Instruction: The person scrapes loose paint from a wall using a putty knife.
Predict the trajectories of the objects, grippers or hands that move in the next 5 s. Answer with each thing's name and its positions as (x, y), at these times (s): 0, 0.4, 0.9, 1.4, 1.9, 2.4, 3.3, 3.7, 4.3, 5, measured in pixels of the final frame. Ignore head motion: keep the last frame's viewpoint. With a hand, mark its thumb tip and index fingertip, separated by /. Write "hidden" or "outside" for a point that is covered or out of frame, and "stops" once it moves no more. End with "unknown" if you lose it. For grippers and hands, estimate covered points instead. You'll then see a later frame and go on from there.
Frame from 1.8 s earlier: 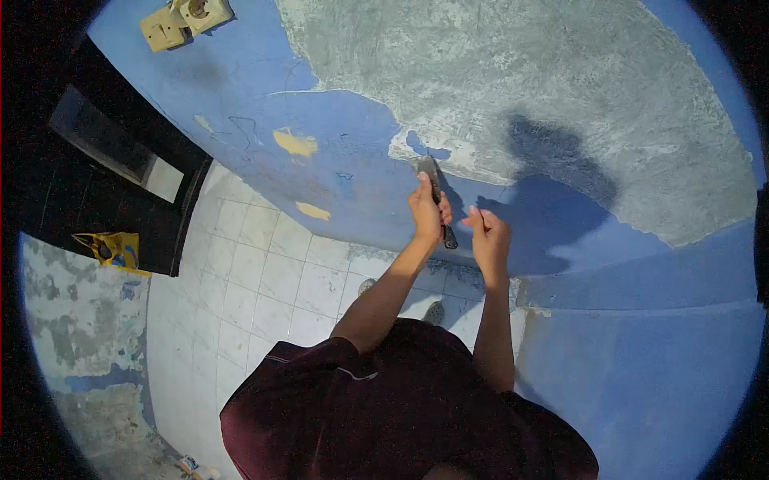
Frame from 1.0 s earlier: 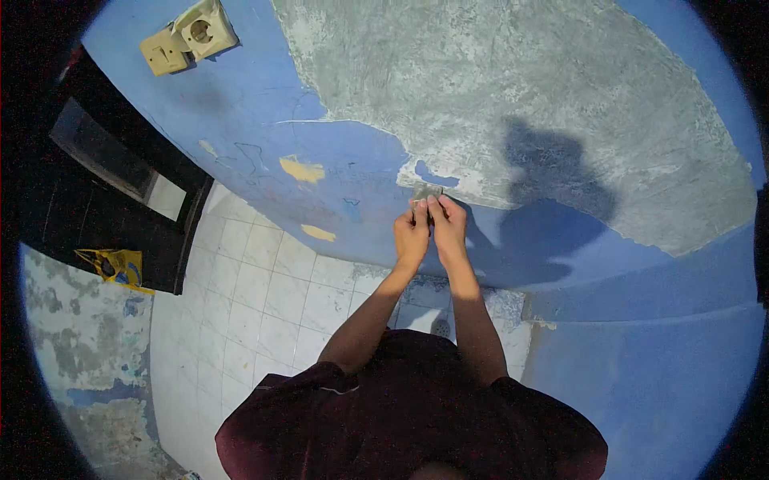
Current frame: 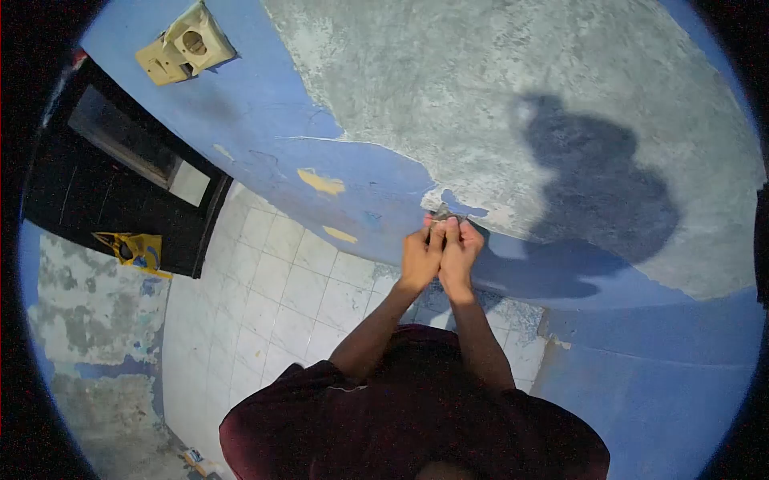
metal putty knife with black handle: (440, 247) (449, 250) (464, 261) (463, 256) (458, 264) (464, 259) (469, 256) (484, 260) (471, 267) (477, 258)
left hand: (442, 224)/(439, 243) (447, 225)/(451, 240) (456, 230)/(467, 255) (450, 226)/(466, 253) (457, 239)/(462, 261) (464, 235)/(469, 256) (466, 232)/(481, 254) (471, 230)/(489, 258) (470, 240)/(478, 267) (475, 236)/(486, 258)
right hand: (450, 220)/(442, 229) (456, 223)/(453, 235) (515, 257)/(503, 256) (517, 268)/(506, 269) (467, 244)/(461, 241) (473, 223)/(462, 230) (473, 223)/(477, 234) (513, 250)/(516, 252) (481, 236)/(476, 247) (484, 228)/(479, 237)

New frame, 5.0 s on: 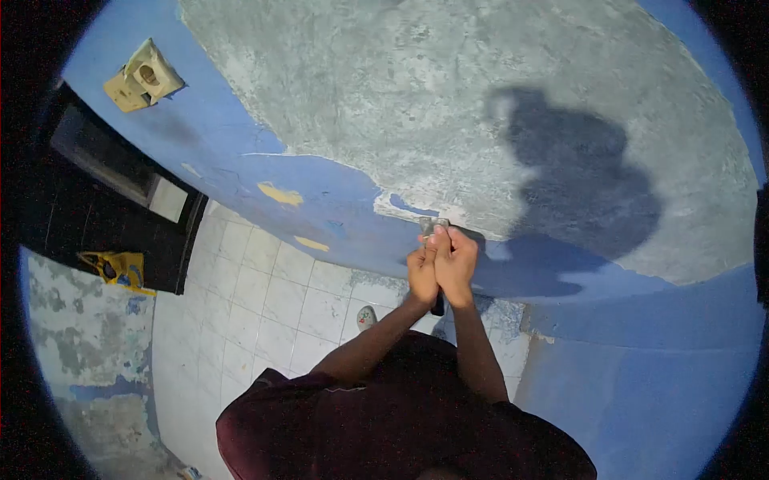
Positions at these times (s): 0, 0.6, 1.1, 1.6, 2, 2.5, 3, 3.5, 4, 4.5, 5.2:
metal putty knife with black handle: (435, 259) (439, 258) (432, 259) (433, 270) (426, 266) (419, 258) (422, 257) (432, 259) (410, 254) (400, 257) (403, 253)
left hand: (431, 238)/(445, 259) (434, 237)/(456, 245) (437, 257)/(436, 234) (429, 242)/(444, 264) (419, 238)/(435, 264) (416, 237)/(425, 256) (418, 234)/(431, 251) (422, 235)/(443, 250) (394, 229)/(415, 255) (399, 237)/(404, 237) (404, 231)/(415, 238)
right hand: (439, 229)/(435, 239) (438, 225)/(442, 239) (431, 230)/(433, 240) (442, 240)/(447, 247) (438, 239)/(441, 235) (423, 224)/(411, 231) (424, 224)/(412, 229) (427, 225)/(425, 235) (442, 240)/(442, 242) (405, 226)/(397, 237) (410, 220)/(397, 222)

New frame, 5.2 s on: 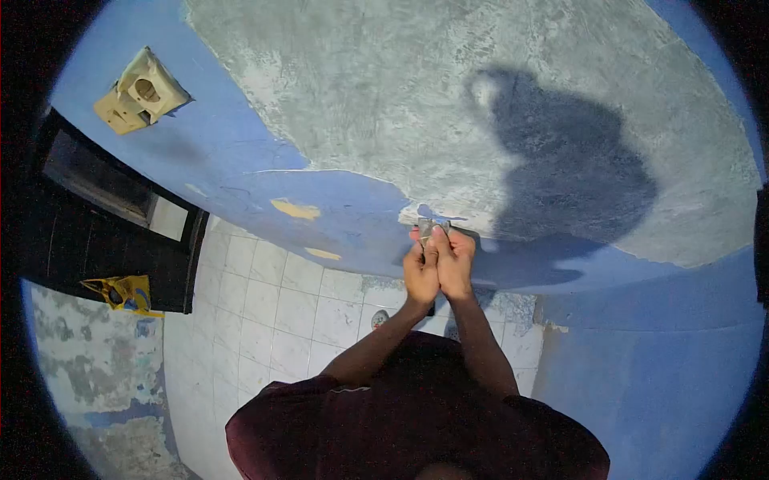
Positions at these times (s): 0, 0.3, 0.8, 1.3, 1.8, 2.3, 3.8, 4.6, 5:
metal putty knife with black handle: (431, 262) (427, 258) (435, 260) (426, 262) (414, 257) (417, 254) (428, 267) (409, 278) (385, 279)
left hand: (430, 240)/(441, 245) (426, 240)/(433, 246) (432, 239)/(443, 248) (421, 238)/(428, 254) (415, 239)/(419, 248) (417, 240)/(424, 246) (426, 244)/(433, 260) (370, 339)/(380, 294) (390, 268)/(402, 278)
right hand: (436, 229)/(422, 231) (434, 229)/(420, 233) (436, 232)/(437, 248) (466, 271)/(461, 255) (419, 232)/(410, 239) (424, 225)/(409, 231) (448, 255)/(444, 253) (430, 251)/(423, 252) (418, 250)/(408, 254)

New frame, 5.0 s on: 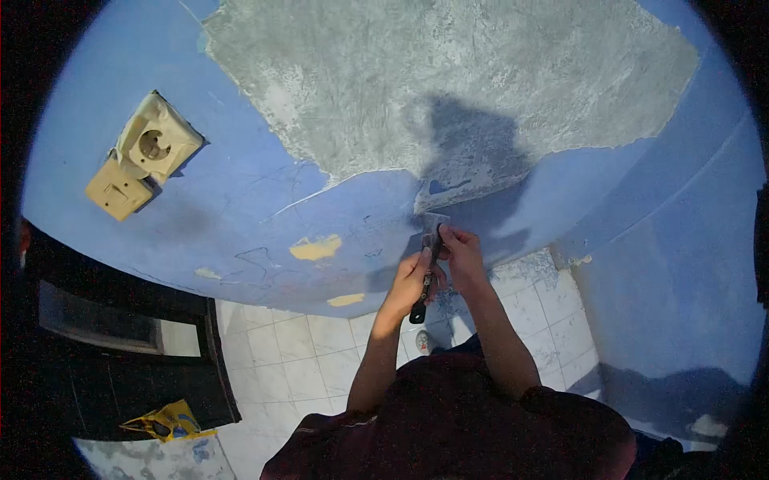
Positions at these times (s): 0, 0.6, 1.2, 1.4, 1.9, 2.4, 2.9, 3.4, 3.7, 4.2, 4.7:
metal putty knife with black handle: (428, 266) (419, 248) stops
left hand: (428, 253)/(441, 259) (420, 253)/(414, 222) (417, 245)/(415, 221) (416, 242)/(414, 219) (415, 243)/(413, 219) (421, 242)/(417, 222) (422, 241)/(420, 221) (418, 241)/(415, 219) (417, 244)/(415, 223) (420, 244)/(421, 227) (421, 241)/(423, 223)
right hand: (443, 228)/(435, 236) (437, 206)/(423, 209) (428, 201)/(417, 207) stops

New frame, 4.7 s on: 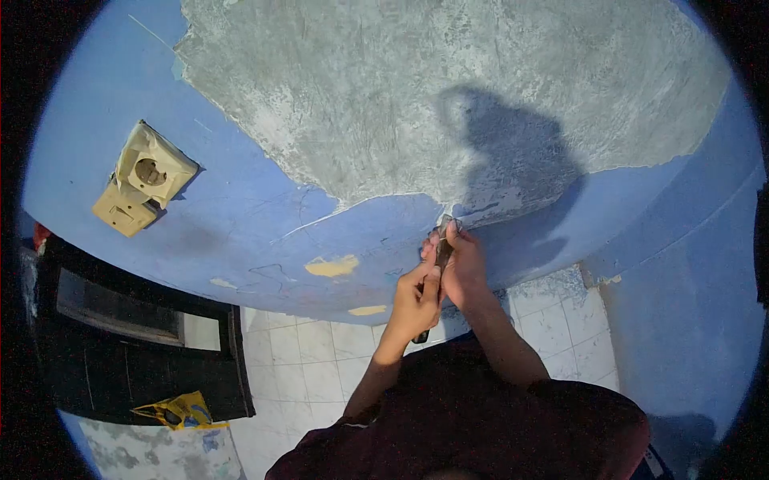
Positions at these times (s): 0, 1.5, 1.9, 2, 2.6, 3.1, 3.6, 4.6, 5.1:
metal putty knife with black handle: (437, 271) (440, 268) (438, 265) (439, 265) (430, 264) (421, 267) (405, 269) (444, 299) (428, 280)
left hand: (439, 270)/(443, 250) (436, 268)/(435, 245) (438, 264)/(435, 240) (437, 265)/(435, 240) (431, 263)/(434, 239) (421, 269)/(425, 242) (412, 267)/(411, 266) (450, 300)/(454, 291) (422, 312)/(418, 279)
right hand: (451, 222)/(443, 233) (453, 222)/(444, 231) (455, 221)/(441, 229) (455, 222)/(441, 230) (464, 247)/(453, 251) (479, 243)/(479, 239) (462, 220)/(466, 216) (458, 260)/(452, 264) (451, 227)/(439, 235)

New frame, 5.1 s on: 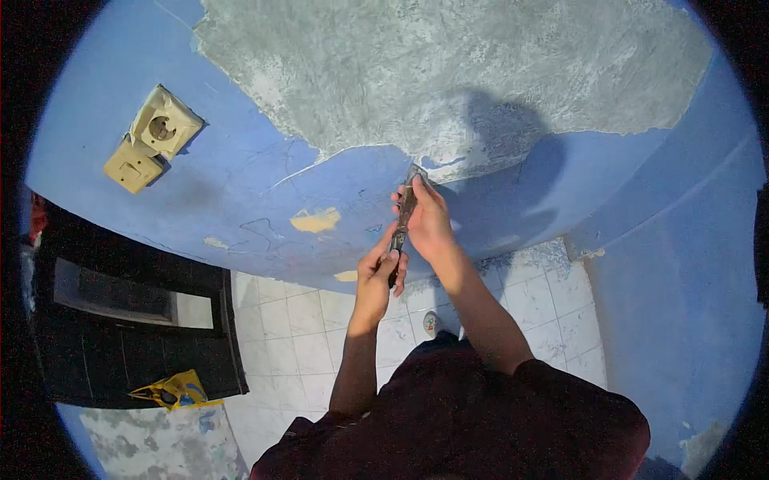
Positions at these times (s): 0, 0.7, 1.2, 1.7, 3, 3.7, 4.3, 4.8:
left hand: (395, 253)/(392, 225) (392, 232)/(396, 216) (385, 224)/(393, 210) (386, 226)/(392, 210) (393, 226)/(402, 220) (395, 239)/(396, 220) (397, 233)/(398, 220) (395, 230)/(397, 233)

